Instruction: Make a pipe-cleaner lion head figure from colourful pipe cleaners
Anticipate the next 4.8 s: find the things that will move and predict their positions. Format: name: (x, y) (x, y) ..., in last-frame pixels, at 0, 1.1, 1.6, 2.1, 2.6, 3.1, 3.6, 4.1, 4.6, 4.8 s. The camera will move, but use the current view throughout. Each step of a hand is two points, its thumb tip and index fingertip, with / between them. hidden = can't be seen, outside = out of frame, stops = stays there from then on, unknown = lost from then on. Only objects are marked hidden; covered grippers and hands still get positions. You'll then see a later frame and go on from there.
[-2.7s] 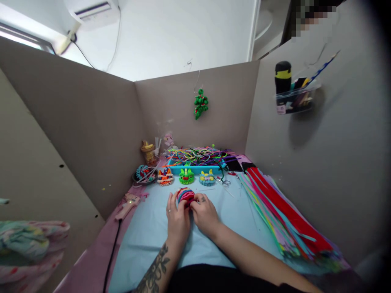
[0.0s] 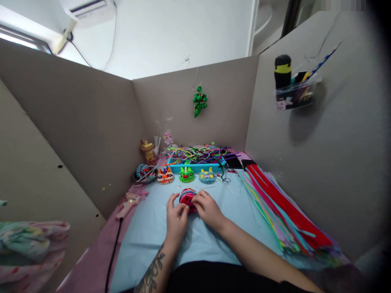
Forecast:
left hand: (185, 206)/(189, 209) (186, 206)/(190, 208) (185, 205)/(188, 208) (187, 205)/(190, 207) (187, 207)/(187, 204) (187, 206)/(191, 207) (190, 209)/(184, 195) (198, 218)/(189, 195) (194, 217)/(188, 193) (193, 215)/(188, 195)

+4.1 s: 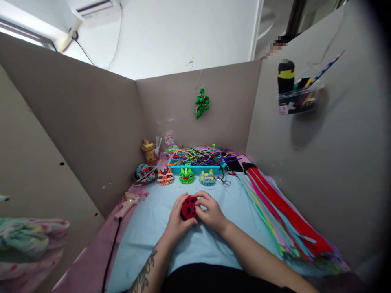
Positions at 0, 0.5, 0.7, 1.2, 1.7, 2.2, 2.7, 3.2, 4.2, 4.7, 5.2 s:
left hand: (197, 220)/(189, 196) (194, 219)/(188, 194) (193, 216)/(189, 196) (194, 217)/(189, 198) (195, 217)/(190, 199) (193, 214)/(188, 198) (197, 218)/(191, 201) (198, 219)/(191, 200) (196, 216)/(191, 200) (195, 216)/(189, 198) (186, 210)/(189, 205)

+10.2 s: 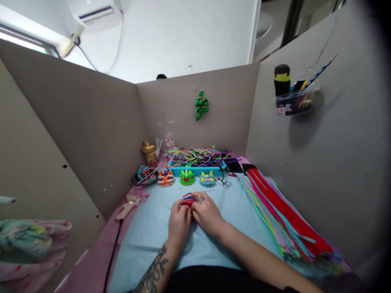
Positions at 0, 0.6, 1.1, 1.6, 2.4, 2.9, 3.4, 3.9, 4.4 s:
left hand: (188, 209)/(191, 209) (188, 209)/(191, 211) (187, 209)/(190, 209) (187, 209)/(190, 209) (189, 210)/(192, 210) (189, 210)/(192, 209) (190, 210)/(192, 208) (190, 210)/(193, 208) (194, 215)/(180, 195)
right hand: (193, 208)/(189, 206) (190, 209)/(187, 207) (191, 206)/(188, 205) (192, 207)/(189, 205) (194, 209)/(190, 209) (193, 209)/(189, 206) (194, 209)/(188, 206) (190, 210)/(187, 208) (201, 200)/(199, 204)

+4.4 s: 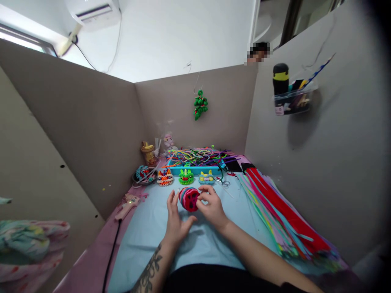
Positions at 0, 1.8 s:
right hand: (200, 200)/(198, 203) (192, 202)/(195, 207)

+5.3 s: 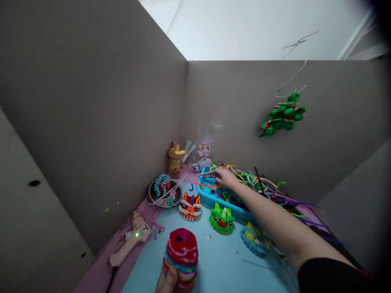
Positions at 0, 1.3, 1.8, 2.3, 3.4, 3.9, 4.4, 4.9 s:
red multicoloured striped pipe-cleaner figure: (181, 259) (173, 241) (179, 242) (170, 233) outside outside outside (222, 281)
left hand: (171, 261)/(173, 238) (200, 269)/(197, 252) (189, 264)/(187, 250) (177, 240)/(163, 216) outside outside/(211, 273) outside outside/(204, 247)
right hand: (218, 177)/(215, 176) (271, 232)/(263, 212) (255, 212)/(253, 206) (231, 196)/(234, 178) outside outside outside outside

